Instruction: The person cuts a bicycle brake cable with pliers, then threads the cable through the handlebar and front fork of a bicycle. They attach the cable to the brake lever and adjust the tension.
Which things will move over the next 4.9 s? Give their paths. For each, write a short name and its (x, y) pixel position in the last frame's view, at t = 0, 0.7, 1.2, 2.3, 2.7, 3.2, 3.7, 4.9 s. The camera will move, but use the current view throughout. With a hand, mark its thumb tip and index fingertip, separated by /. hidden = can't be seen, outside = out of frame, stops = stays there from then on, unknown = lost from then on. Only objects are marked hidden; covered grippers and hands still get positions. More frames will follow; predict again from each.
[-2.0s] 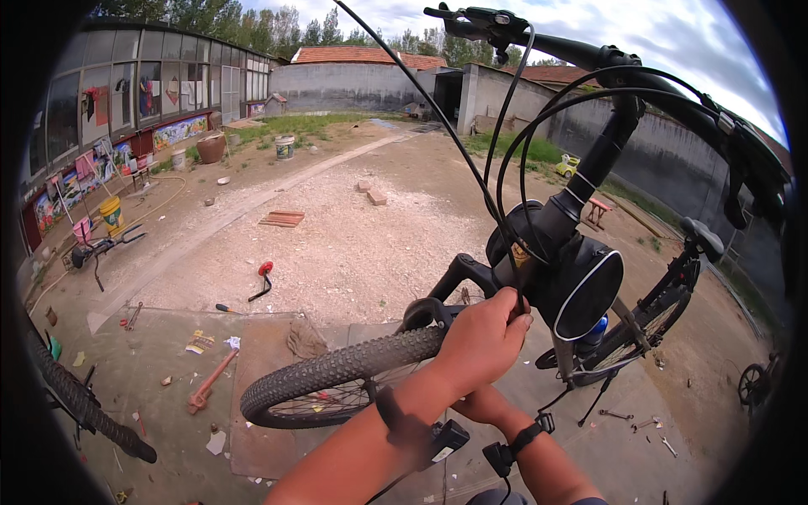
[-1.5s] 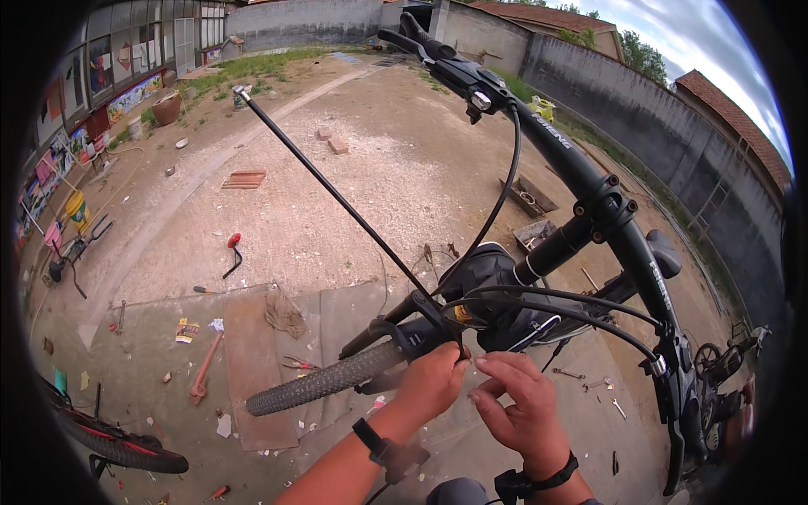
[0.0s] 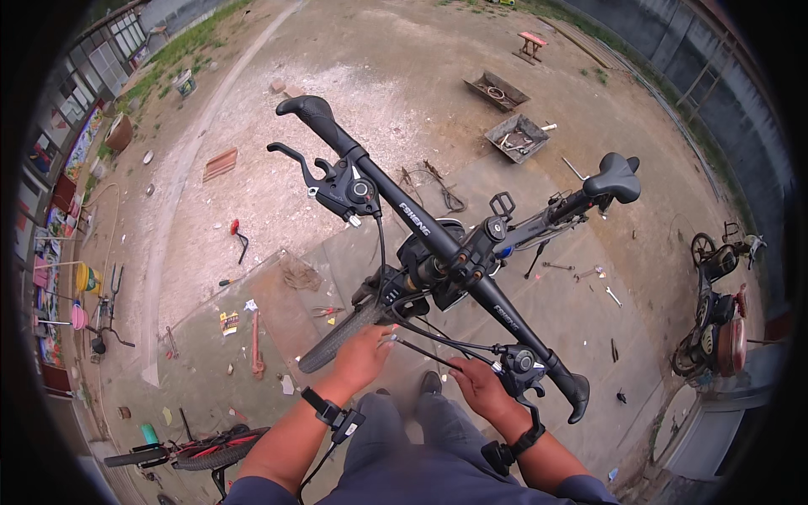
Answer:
black brake cable with metal end: (432, 356) (428, 315) (419, 305) (396, 267) (392, 263) (392, 262) (393, 260) (396, 278)
left hand: (387, 347)/(385, 333) (381, 290)/(389, 277) (388, 278)/(394, 272) (397, 270)/(407, 275) (400, 275)/(406, 277) (401, 275)/(408, 280) (402, 275)/(409, 280) (371, 260)/(379, 257)
right hand: (450, 373)/(448, 361) (449, 337)/(449, 321) (439, 331)/(441, 305) (393, 273)/(395, 255) (389, 264)/(388, 249) (387, 258)/(394, 256) (386, 259)/(396, 257) (412, 297)/(415, 289)

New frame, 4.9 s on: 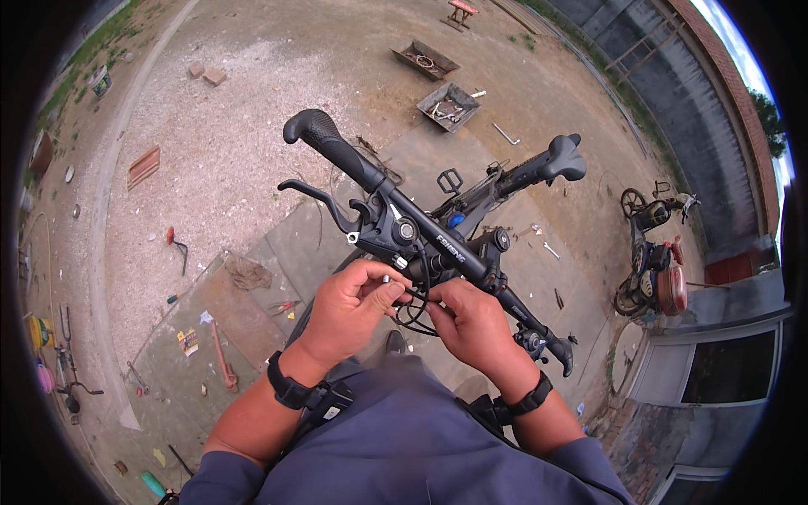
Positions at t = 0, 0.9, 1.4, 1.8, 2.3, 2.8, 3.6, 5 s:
black brake cable with metal end: (418, 295) (404, 289) (414, 283) (419, 283) (418, 279) (417, 274) (404, 269) (410, 257)
black and grey mountain bike: (448, 246) (448, 246) (448, 246) (448, 246) (448, 246) (448, 246) (438, 236) (417, 252)
left hand: (398, 286)/(401, 280) (345, 265)/(346, 257) (343, 250)/(344, 243) (355, 260)/(351, 255) (362, 269)/(352, 260) (365, 264)/(348, 256) (365, 265)/(348, 257) (360, 257)/(353, 242)
right hand: (431, 308)/(431, 300) (428, 300)/(423, 295) (430, 297)/(431, 290) (436, 298)/(438, 290) (433, 293)/(433, 283) (435, 291)/(433, 277) (413, 275)/(416, 258) (408, 269)/(408, 214)

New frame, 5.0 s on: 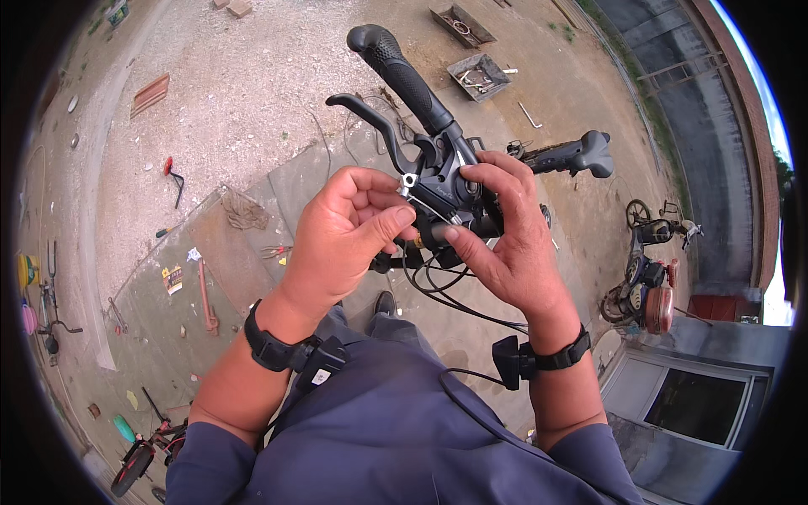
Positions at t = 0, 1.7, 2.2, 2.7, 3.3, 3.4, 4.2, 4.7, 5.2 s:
black brake cable with metal end: (444, 218) hidden hidden hidden (440, 283) stops
black and grey mountain bike: (467, 215) hidden hidden (455, 237) (458, 253) (451, 248) (466, 281) (421, 262) (392, 232)
left hand: (401, 208)/(391, 190) (482, 426)/(478, 424) (501, 407)/(498, 405) (497, 409)/(494, 407) (478, 427)/(474, 424) (472, 433)/(468, 431) (400, 408)/(394, 404) (343, 377)/(339, 374) (333, 370)/(330, 368)

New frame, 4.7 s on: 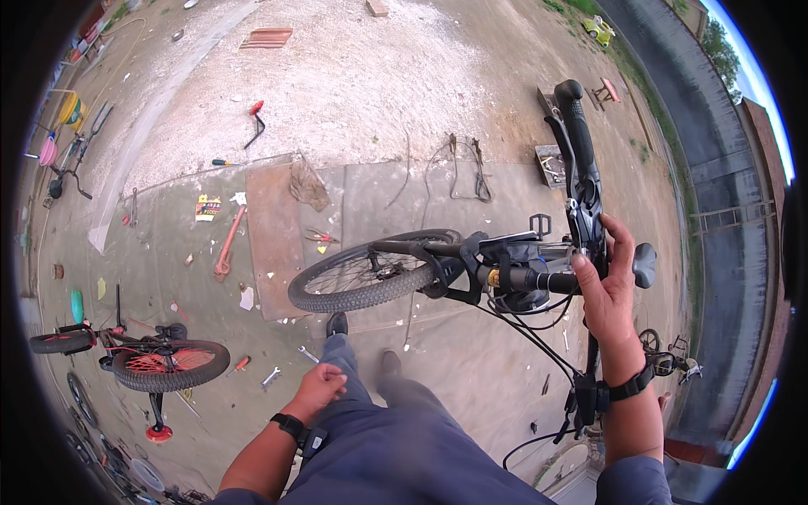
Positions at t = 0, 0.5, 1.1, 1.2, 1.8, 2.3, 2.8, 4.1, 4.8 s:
left hand: (344, 377)/(340, 373) (339, 366)/(335, 363) (334, 365)/(331, 362) (334, 366)/(330, 363) (333, 368)/(330, 364) (333, 365)/(329, 362) (332, 363)/(329, 361) (323, 360)/(322, 360) (372, 398)/(363, 402)
right hand: (577, 260)/(599, 219) (579, 275)/(608, 228) (578, 276)/(607, 231) (577, 276)/(606, 233) (578, 275)/(607, 230) (578, 278)/(608, 234) (579, 279)/(608, 233) (603, 265)/(621, 210) (559, 499)/(560, 494)

